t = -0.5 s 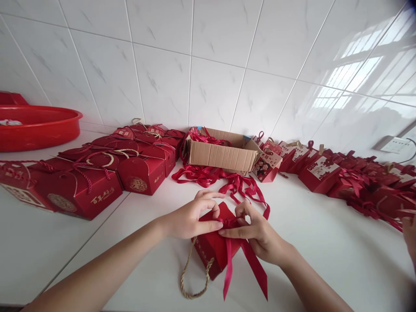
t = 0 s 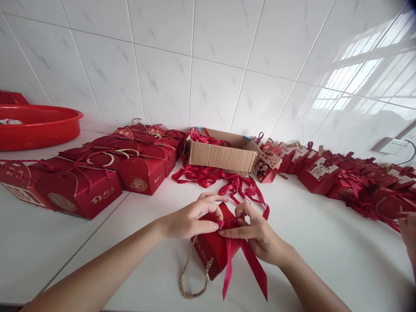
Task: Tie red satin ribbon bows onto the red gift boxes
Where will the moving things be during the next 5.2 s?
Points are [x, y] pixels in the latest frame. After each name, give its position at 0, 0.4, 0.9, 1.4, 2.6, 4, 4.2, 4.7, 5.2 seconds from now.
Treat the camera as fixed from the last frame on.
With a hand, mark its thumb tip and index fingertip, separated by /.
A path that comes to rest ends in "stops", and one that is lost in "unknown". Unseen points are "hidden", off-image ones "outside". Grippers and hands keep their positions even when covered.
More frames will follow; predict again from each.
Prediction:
left hand: [217, 229]/[218, 229] [225, 223]/[223, 230] [222, 233]/[216, 226] [225, 216]/[223, 219] [225, 234]/[219, 229] [223, 222]/[219, 222] [221, 220]/[222, 223] [222, 213]/[220, 209] [223, 215]/[221, 221]

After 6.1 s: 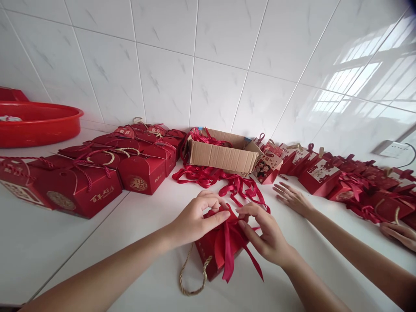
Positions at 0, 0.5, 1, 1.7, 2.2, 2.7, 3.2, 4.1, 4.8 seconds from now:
red gift box with gold rope handle: [216, 247] [218, 247] [220, 244] [225, 252] [225, 250] [223, 247] [222, 244] [260, 184] [303, 178]
red satin ribbon: [229, 225] [231, 227] [233, 225] [233, 233] [233, 230] [233, 233] [233, 231] [276, 175] [307, 172]
left hand: [230, 214]/[212, 220] [231, 223]/[206, 219] [229, 222]/[206, 217] [237, 231]/[210, 228] [232, 229]/[206, 223] [232, 230]/[203, 219] [232, 227]/[208, 224] [203, 186]/[203, 198] [213, 193]/[208, 202]
right hand: [243, 224]/[235, 215] [243, 216]/[242, 213] [246, 203]/[244, 217] [238, 216]/[256, 229] [242, 217]/[258, 226] [240, 228]/[255, 236] [241, 226]/[255, 234] [270, 194]/[267, 180] [287, 193]/[293, 190]

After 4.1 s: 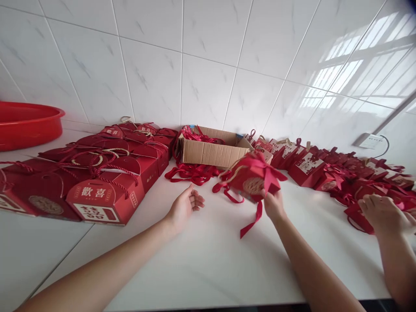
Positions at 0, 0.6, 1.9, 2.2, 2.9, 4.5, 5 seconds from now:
red gift box with gold rope handle: [251, 179] [290, 171] stops
red satin ribbon: [265, 169] [294, 165] stops
red gift box with red rope handle: [106, 198] [106, 198] [216, 202] [213, 204] [214, 207] [215, 204] [217, 207]
left hand: [196, 184]/[196, 195] [205, 190]/[201, 199] [204, 183]/[204, 178] [200, 186]/[208, 188] [200, 190]/[206, 186] [199, 191]/[203, 187] [200, 197]/[208, 188]
right hand: [259, 187]/[257, 175] [277, 186]/[283, 183] [255, 173]/[245, 170] [233, 187]/[225, 187] [218, 191]/[207, 191] [259, 236]/[250, 239] unknown

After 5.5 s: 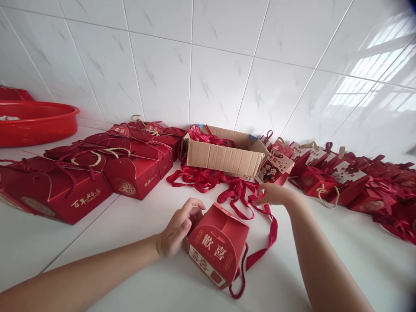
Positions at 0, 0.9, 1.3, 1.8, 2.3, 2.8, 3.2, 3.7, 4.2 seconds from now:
red gift box with red rope handle: [218, 245] [215, 251] [215, 251] [215, 251] [215, 251] [215, 251] [215, 251] [220, 251] [214, 236]
red satin ribbon: [270, 217] [302, 171] hidden hidden hidden hidden hidden hidden hidden
left hand: [189, 221]/[204, 213] [248, 172]/[251, 180] [246, 161]/[227, 186] [241, 173]/[240, 171] [248, 195]/[246, 206] [236, 187]/[238, 192] [240, 205]/[243, 214] [229, 263]/[211, 234] [201, 241]/[215, 217]
right hand: [257, 204]/[259, 200] [294, 162]/[299, 148] [316, 157]/[316, 132] [325, 166]/[318, 141] [298, 178]/[286, 143] [280, 166]/[273, 171] [235, 197]/[236, 210] [251, 191]/[258, 206] [249, 193]/[262, 210]

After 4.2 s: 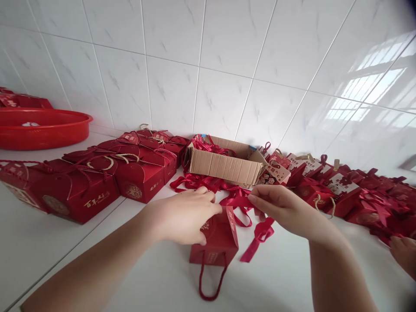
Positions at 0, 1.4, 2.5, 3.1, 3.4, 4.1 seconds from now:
red satin ribbon: [246, 204] [244, 212] [238, 222] [257, 205] [233, 217] [234, 228]
left hand: [204, 240]/[217, 220] [221, 234]/[223, 223] [233, 199]/[231, 208] [202, 219]/[186, 221] [213, 199]/[193, 209] [206, 206]/[196, 214]
right hand: [248, 197]/[259, 213] [246, 210]/[267, 217] [235, 206]/[230, 204] [313, 170]/[306, 186] [226, 193]/[232, 209] [218, 199]/[221, 212]

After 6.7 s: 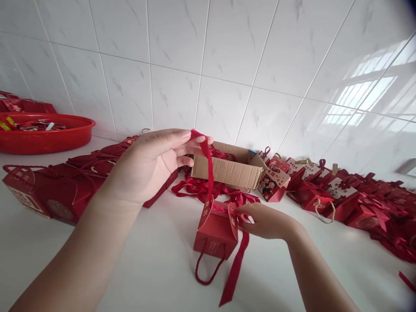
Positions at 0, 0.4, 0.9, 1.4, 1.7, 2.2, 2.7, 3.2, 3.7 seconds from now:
red gift box with red rope handle: [216, 231] [216, 232] [216, 232] [216, 232] [216, 232] [216, 232] [216, 232] [216, 232] [219, 250]
red satin ribbon: [221, 210] [220, 210] [220, 213] [222, 212] [224, 211] [224, 212] [228, 214] [227, 216] [223, 228]
left hand: [191, 134]/[197, 138] [186, 128]/[189, 132] [183, 127]/[187, 129] [217, 131]/[223, 120] [224, 135]/[228, 127] [219, 138]/[224, 128] [222, 143]/[231, 129] [223, 143]/[231, 134] [223, 145]/[233, 135]
right hand: [243, 225]/[239, 228] [245, 212]/[265, 226] [278, 187]/[270, 197] [288, 173]/[274, 163] [281, 169]/[275, 154] [277, 158]/[282, 146] [304, 151]/[301, 145] [320, 152]/[334, 144] [321, 154]/[334, 150]

